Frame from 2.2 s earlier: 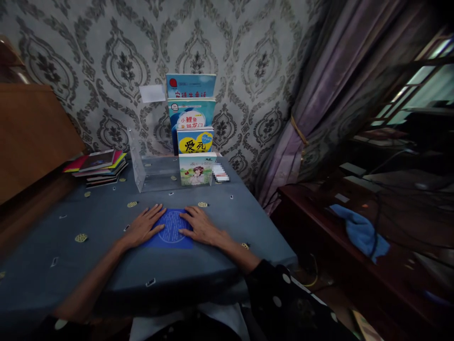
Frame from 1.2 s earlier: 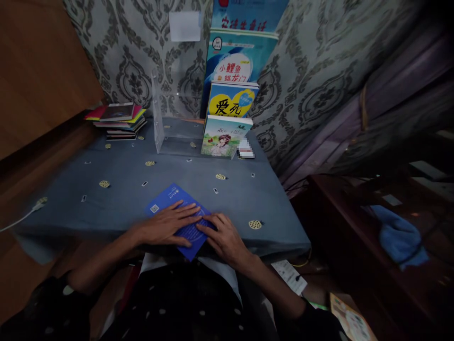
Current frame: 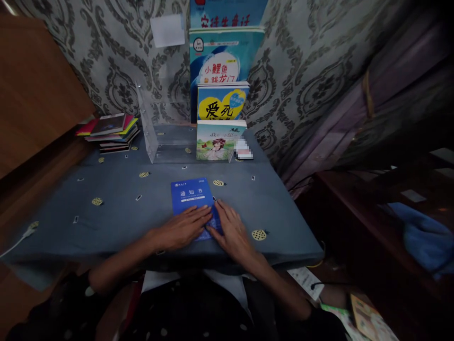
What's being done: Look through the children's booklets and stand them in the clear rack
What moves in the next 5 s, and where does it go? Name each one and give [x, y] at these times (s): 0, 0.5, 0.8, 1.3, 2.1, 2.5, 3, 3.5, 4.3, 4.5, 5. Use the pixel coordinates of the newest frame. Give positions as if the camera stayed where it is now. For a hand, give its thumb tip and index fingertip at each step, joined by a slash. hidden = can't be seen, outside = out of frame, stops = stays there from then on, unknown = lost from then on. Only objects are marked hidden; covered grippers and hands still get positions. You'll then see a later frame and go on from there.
blue booklet with white title: [195, 207] [195, 210] [194, 208] [192, 211] [196, 214] [210, 190] [222, 132] [219, 139] [218, 141] stops
left hand: [204, 229]/[214, 215] [194, 198]/[191, 181] [202, 245]/[202, 213] [176, 190]/[176, 182] [184, 207]/[183, 194] [192, 179]/[193, 175] [200, 128]/[204, 124] [200, 137]/[202, 138] [199, 141]/[199, 132] [198, 141]/[200, 133] [199, 146]/[198, 137]
right hand: [209, 224]/[212, 202] [207, 224]/[207, 208] [208, 222]/[204, 206] [186, 213]/[187, 196] [203, 204]/[207, 183] [227, 184]/[225, 183] [242, 132]/[236, 134] [237, 139]/[232, 138] [234, 145]/[234, 140] stops

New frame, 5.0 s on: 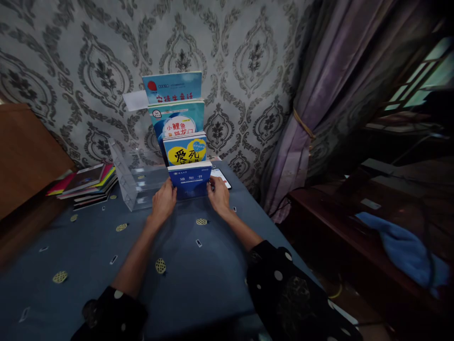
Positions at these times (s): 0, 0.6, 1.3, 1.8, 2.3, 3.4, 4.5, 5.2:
book with purple fantasy cover and dark back: [85, 178] [85, 178] [86, 177] [87, 176] [87, 177] [97, 193] [113, 252] [173, 253]
left hand: [174, 188]/[173, 179] [129, 194]/[132, 187] [96, 184]/[96, 182] [101, 180]/[94, 182] [96, 187]/[94, 186] [92, 204]/[80, 196] [109, 234]/[107, 224] [168, 230]/[164, 217]
right hand: [208, 184]/[206, 177] [209, 199]/[209, 190] [207, 203]/[205, 201] [206, 204]/[203, 203] [205, 204]/[202, 204] [205, 206]/[201, 205] [202, 209]/[197, 207] [196, 213]/[191, 211]

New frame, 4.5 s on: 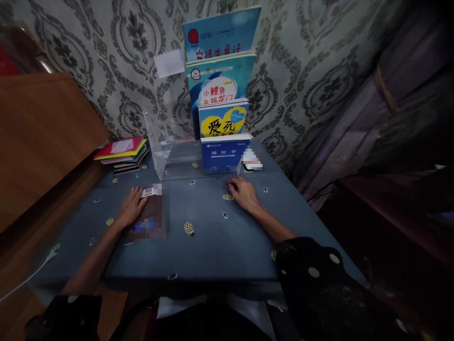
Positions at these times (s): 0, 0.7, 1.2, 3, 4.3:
book with purple fantasy cover and dark back: [147, 212] [199, 221] [209, 222] [222, 221] [211, 221]
left hand: [144, 198]/[142, 189] [196, 200]/[192, 189] [204, 200]/[203, 191] [251, 298]/[278, 302] [218, 201]/[225, 193]

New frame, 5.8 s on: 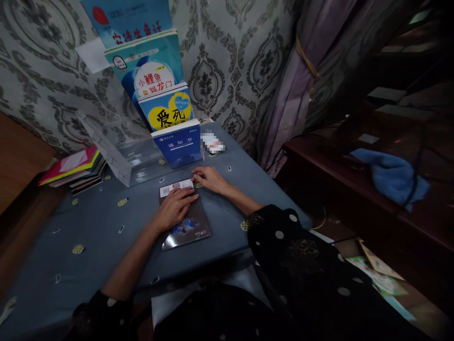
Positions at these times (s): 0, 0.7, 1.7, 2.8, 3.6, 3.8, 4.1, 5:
book with purple fantasy cover and dark back: [184, 214] [181, 211] [200, 186] [200, 188] [201, 185] [201, 185] [200, 187] [197, 187]
left hand: [188, 203]/[200, 197] [199, 243]/[204, 213] [219, 204]/[218, 184] [204, 173]/[205, 163] [215, 201]/[224, 194] [216, 204]/[226, 198] [188, 182]/[193, 174] [174, 181]/[176, 166]
right hand: [195, 176]/[188, 174] [194, 177]/[188, 175] [209, 165]/[202, 163] [209, 155]/[206, 152] [208, 157]/[204, 157] [208, 159]/[204, 159] [199, 173]/[196, 170] [179, 199]/[175, 193]

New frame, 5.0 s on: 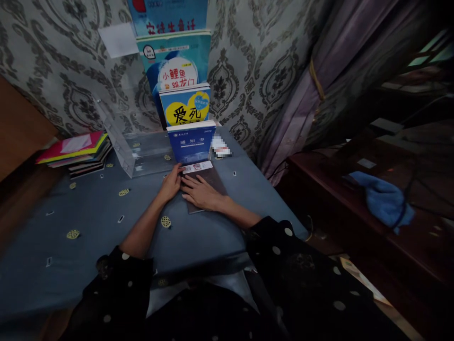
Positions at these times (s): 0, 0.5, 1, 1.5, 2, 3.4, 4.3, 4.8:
book with purple fantasy cover and dark back: [203, 187] [205, 187] [202, 186] [203, 188] [193, 195] [196, 201] [197, 205] [196, 205]
left hand: [179, 177]/[182, 163] [181, 179]/[186, 165] [181, 178]/[185, 167] [186, 174]/[188, 168] [180, 171]/[180, 169] [182, 233]/[194, 221] [177, 195]/[178, 185] [186, 189]/[188, 181]
right hand: [183, 196]/[178, 189] [191, 209]/[185, 196] [198, 200]/[198, 187] [205, 188]/[206, 175] [197, 203]/[200, 187] [206, 177]/[195, 173] [208, 174]/[203, 169] [209, 174]/[203, 167]

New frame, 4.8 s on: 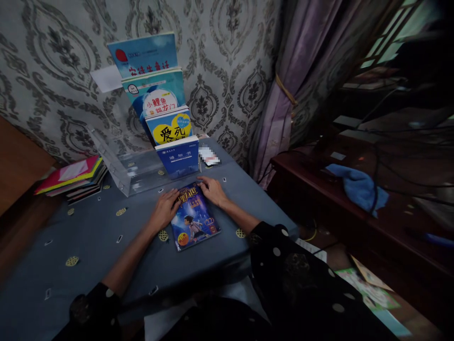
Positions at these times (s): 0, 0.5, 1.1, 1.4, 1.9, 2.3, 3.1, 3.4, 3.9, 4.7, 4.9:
left hand: [180, 201]/[182, 193] [192, 194]/[196, 186] [191, 195]/[200, 190] [191, 197]/[202, 193] [192, 206]/[206, 201] [196, 216]/[212, 212] [202, 229]/[221, 226] [202, 223]/[214, 216] [172, 205]/[176, 196] [175, 257]/[190, 244] [193, 254]/[204, 240]

